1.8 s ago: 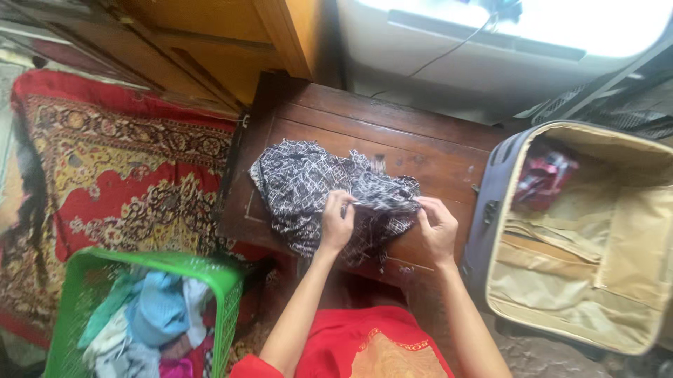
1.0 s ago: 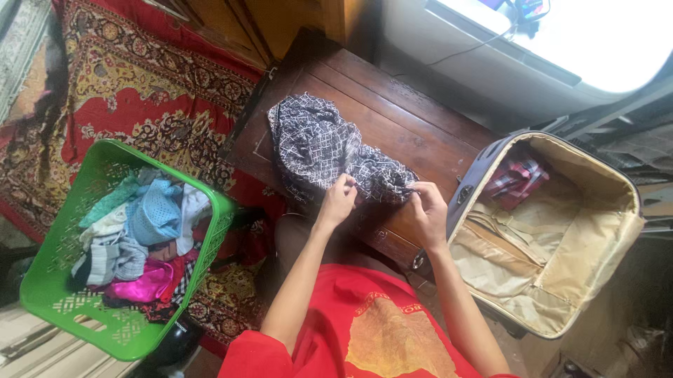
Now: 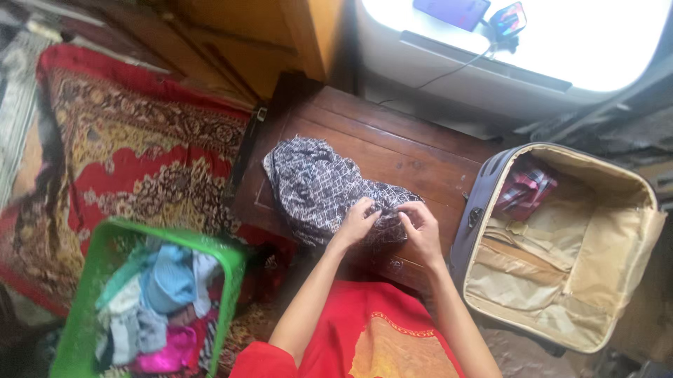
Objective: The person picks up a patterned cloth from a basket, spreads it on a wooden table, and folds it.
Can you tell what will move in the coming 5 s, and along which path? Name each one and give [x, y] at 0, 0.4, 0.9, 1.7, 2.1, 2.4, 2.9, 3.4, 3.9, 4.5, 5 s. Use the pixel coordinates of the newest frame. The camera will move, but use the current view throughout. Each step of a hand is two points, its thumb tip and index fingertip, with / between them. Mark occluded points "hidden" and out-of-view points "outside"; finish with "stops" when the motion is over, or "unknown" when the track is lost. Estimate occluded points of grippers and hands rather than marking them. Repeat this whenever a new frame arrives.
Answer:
black and white patterned garment: [328, 194] [325, 189] [325, 191] [348, 215] [355, 223] [346, 214] [355, 212] [353, 209] [340, 201] [344, 208] [338, 207]
left hand: [382, 214]/[379, 206] [362, 176]/[360, 178] [362, 174]/[361, 180] [407, 240]/[408, 234] [411, 258]/[410, 248] [408, 257]/[404, 247] [409, 253]/[405, 241] [406, 242]/[404, 240] [406, 210]/[404, 208] [396, 191]/[392, 188] [391, 197]/[386, 197]
right hand: [400, 216]/[398, 208] [395, 197]/[398, 192] [404, 187]/[405, 183] [435, 256]/[439, 252] [463, 256]/[459, 251] [451, 250]/[449, 247] [441, 249]/[442, 239] [450, 229]/[449, 233] [419, 215]/[417, 202] [405, 186]/[404, 188] [411, 190]/[410, 197]

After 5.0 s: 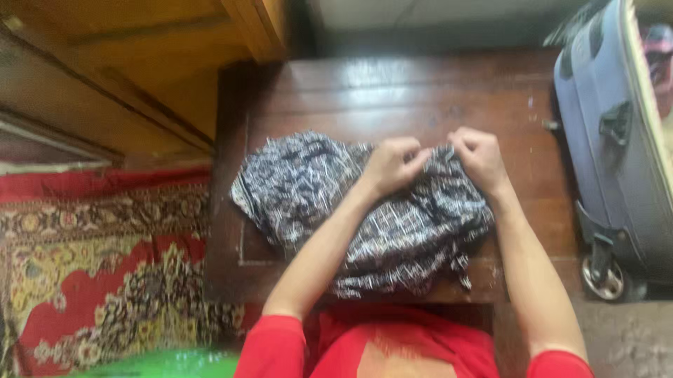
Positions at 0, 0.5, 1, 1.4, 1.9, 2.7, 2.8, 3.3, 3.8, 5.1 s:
black and white patterned garment: [352, 212] [358, 209] [359, 208] [361, 207] [362, 210] [371, 213] [370, 213] [365, 212] stops
left hand: [427, 157]/[418, 162] [429, 167]/[429, 160] [419, 141]/[413, 147] [438, 169]/[437, 160] [428, 156]/[427, 163] [444, 187]/[446, 177] [428, 171]/[431, 169] [418, 149]/[431, 142] [420, 149]/[420, 148] [405, 141]/[411, 146]
right hand: [451, 135]/[454, 147] [449, 158]/[446, 153] [480, 134]/[482, 135] [473, 151]/[475, 148] [452, 168]/[461, 163] [516, 146]/[519, 140] [525, 143]/[528, 139] [467, 168]/[454, 168] [462, 171]/[464, 165] [483, 165]/[482, 161]

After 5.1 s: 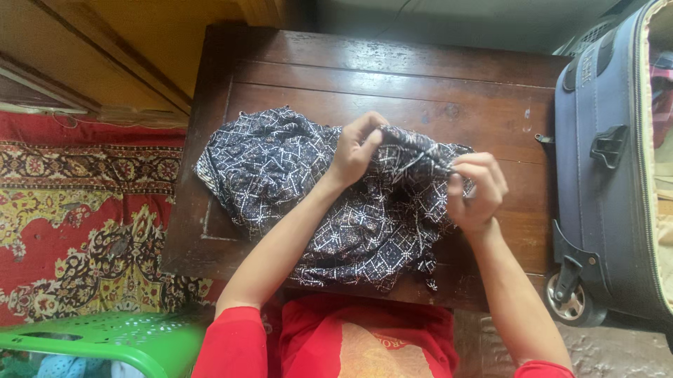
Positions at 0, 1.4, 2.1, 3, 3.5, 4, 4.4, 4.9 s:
black and white patterned garment: [328, 200] [328, 199] [348, 191] [319, 185] stops
left hand: [383, 135]/[388, 141] [407, 163]/[405, 159] [374, 133]/[360, 138] [409, 167]/[412, 144] [387, 147]/[389, 144] [393, 157]/[398, 138] [391, 138]/[393, 141] [409, 167]/[398, 171]
right hand: [453, 170]/[453, 166] [427, 179]/[427, 159] [499, 147]/[513, 145] [432, 160]/[436, 143] [446, 148]/[448, 140] [433, 157]/[435, 153] [444, 158]/[444, 158] [443, 159]/[438, 152]

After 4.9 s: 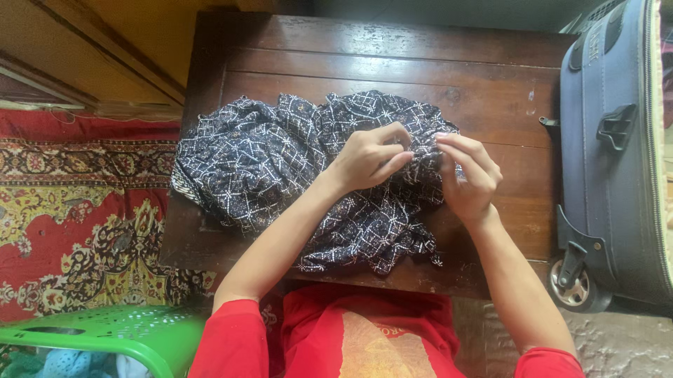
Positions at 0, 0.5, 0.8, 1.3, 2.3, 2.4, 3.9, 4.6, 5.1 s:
left hand: [410, 156]/[399, 160] [410, 160]/[408, 152] [396, 135]/[392, 140] [402, 143]/[397, 150] [407, 148]/[401, 150] [405, 148]/[400, 149] [408, 142]/[411, 136] [406, 141]/[406, 133] [398, 147]/[394, 146]
right hand: [446, 147]/[440, 140] [440, 153]/[436, 151] [448, 151]/[445, 143] [407, 174]/[415, 156] [419, 168]/[423, 162] [417, 168]/[421, 162] [457, 149]/[456, 147] [436, 146]/[439, 123] [431, 146]/[439, 132]

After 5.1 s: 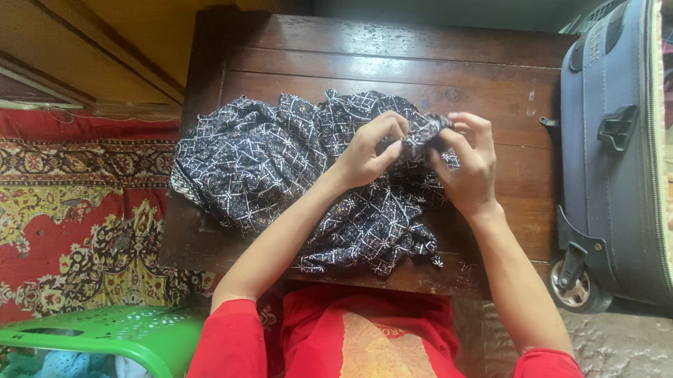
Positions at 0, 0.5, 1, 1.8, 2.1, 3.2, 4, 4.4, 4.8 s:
left hand: [398, 146]/[393, 146] [408, 148]/[411, 140] [403, 144]/[413, 126] [404, 146]/[407, 126] [395, 135]/[397, 133] [412, 144]/[405, 142] [405, 141]/[401, 138] [378, 110]/[379, 112] [395, 126]/[389, 130]
right hand: [431, 145]/[439, 131] [464, 138]/[468, 137] [447, 147]/[450, 147] [434, 147]/[437, 142] [460, 144]/[463, 142] [439, 144]/[444, 139] [435, 152]/[435, 146] [416, 163]/[424, 158] [409, 175]/[411, 164]

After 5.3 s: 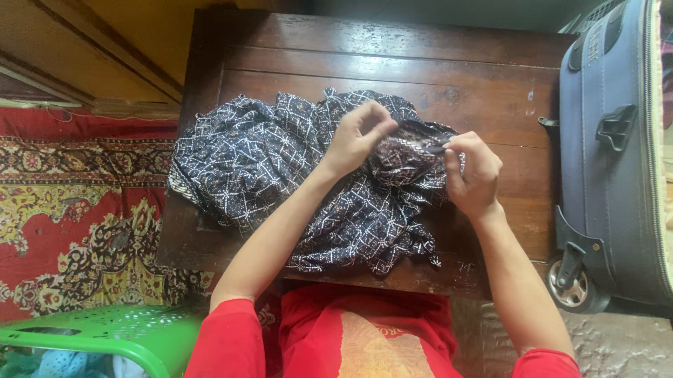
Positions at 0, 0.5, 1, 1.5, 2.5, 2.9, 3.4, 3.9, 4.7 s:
black and white patterned garment: [312, 181] [314, 181] [314, 180] [332, 179] [335, 181] [385, 152] [386, 147] [410, 136] [440, 145]
left hand: [396, 124]/[392, 127] [384, 114]/[378, 123] [380, 111]/[383, 97] [335, 115]/[321, 84] [335, 104]/[323, 107] [314, 118]/[292, 112] [272, 70]/[279, 75] [286, 72]/[299, 87] [342, 91]/[335, 105]
right hand: [448, 145]/[450, 143] [448, 147]/[449, 145] [421, 171]/[418, 163] [530, 119]/[588, 88] [405, 164]/[402, 147] [491, 132]/[495, 114] [446, 138]/[447, 139] [454, 150]/[444, 138] [404, 175]/[414, 145]

